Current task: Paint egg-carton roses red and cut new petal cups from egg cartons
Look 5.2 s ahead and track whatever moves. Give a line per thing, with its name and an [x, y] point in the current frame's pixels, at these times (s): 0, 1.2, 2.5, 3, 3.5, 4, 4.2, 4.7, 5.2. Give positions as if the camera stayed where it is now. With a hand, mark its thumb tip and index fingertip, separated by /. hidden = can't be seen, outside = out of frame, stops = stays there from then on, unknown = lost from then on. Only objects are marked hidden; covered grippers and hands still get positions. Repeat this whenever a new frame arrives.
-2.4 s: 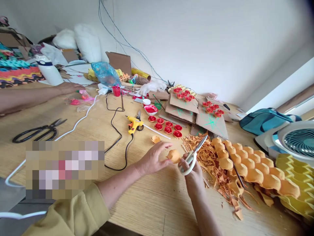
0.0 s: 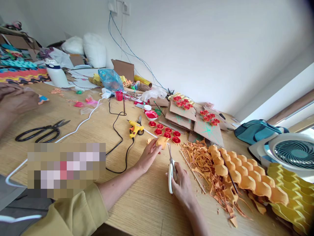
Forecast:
orange egg-carton cup: [162, 142] [163, 143] [166, 149] [167, 150] [166, 149] [168, 151] [168, 151] [167, 149] [169, 152]
left hand: [163, 145]/[164, 141] [164, 146]/[164, 142] [167, 154]/[168, 145] [169, 155]/[171, 146] [167, 150]/[169, 142] [169, 153]/[173, 145] [168, 152]/[173, 144] [168, 153]/[169, 141] [168, 153]/[171, 146]
right hand: [166, 174]/[170, 174] [166, 172]/[170, 174] [168, 171]/[169, 169] [169, 172]/[172, 176] [170, 172]/[174, 179] [169, 172]/[172, 176] [170, 172]/[172, 178] [169, 172]/[174, 181] [170, 172]/[173, 177]

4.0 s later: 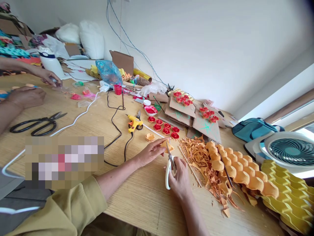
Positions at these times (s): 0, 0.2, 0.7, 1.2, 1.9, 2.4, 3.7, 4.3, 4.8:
orange egg-carton cup: [167, 146] [166, 146] [166, 143] [168, 147] [168, 146] [165, 139] [165, 141] [167, 143] [167, 143]
left hand: [167, 148]/[171, 140] [167, 147]/[172, 140] [167, 147]/[168, 137] [166, 148]/[169, 141] [167, 147]/[170, 139] [165, 143]/[165, 131] [166, 147]/[168, 133] [166, 147]/[170, 140] [167, 148]/[170, 139]

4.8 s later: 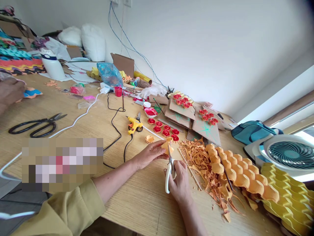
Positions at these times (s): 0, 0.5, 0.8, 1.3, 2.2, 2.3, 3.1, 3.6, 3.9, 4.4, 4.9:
orange egg-carton cup: [167, 146] [166, 143] [166, 142] [165, 140] [165, 140] [165, 140] [167, 143] [167, 144] [167, 143] [167, 144] [169, 147]
left hand: [167, 150]/[170, 142] [165, 147]/[168, 137] [165, 146]/[167, 136] [165, 146]/[167, 135] [165, 145]/[166, 136] [165, 145]/[166, 136] [167, 150]/[170, 139] [166, 150]/[170, 138] [167, 149]/[169, 137] [166, 146]/[170, 139] [168, 149]/[173, 142]

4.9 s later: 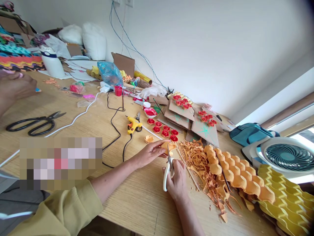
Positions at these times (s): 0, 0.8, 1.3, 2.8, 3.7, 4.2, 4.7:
orange egg-carton cup: [168, 147] [166, 144] [168, 147] [166, 148] [163, 142] [164, 146] [162, 146]
left hand: [167, 150]/[173, 142] [165, 145]/[169, 136] [167, 150]/[172, 142] [167, 152]/[171, 142] [160, 140]/[165, 137] [163, 146]/[166, 140] [167, 153]/[167, 141]

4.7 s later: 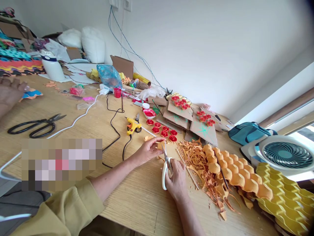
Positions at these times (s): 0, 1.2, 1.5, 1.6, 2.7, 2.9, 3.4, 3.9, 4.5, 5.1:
left hand: [165, 153]/[165, 141] [165, 150]/[165, 138] [162, 145]/[164, 138] [159, 142]/[164, 139] [166, 155]/[165, 143] [166, 155]/[165, 143] [166, 154]/[166, 142] [164, 149]/[165, 142] [165, 151]/[167, 143] [163, 146]/[164, 140]

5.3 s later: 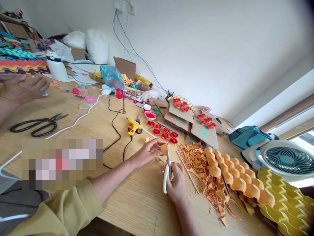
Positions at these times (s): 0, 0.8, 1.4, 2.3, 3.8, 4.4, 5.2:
left hand: [166, 153]/[166, 145] [166, 151]/[166, 142] [161, 144]/[165, 139] [164, 150]/[164, 141] [167, 155]/[165, 144] [167, 155]/[165, 144] [162, 144]/[164, 140]

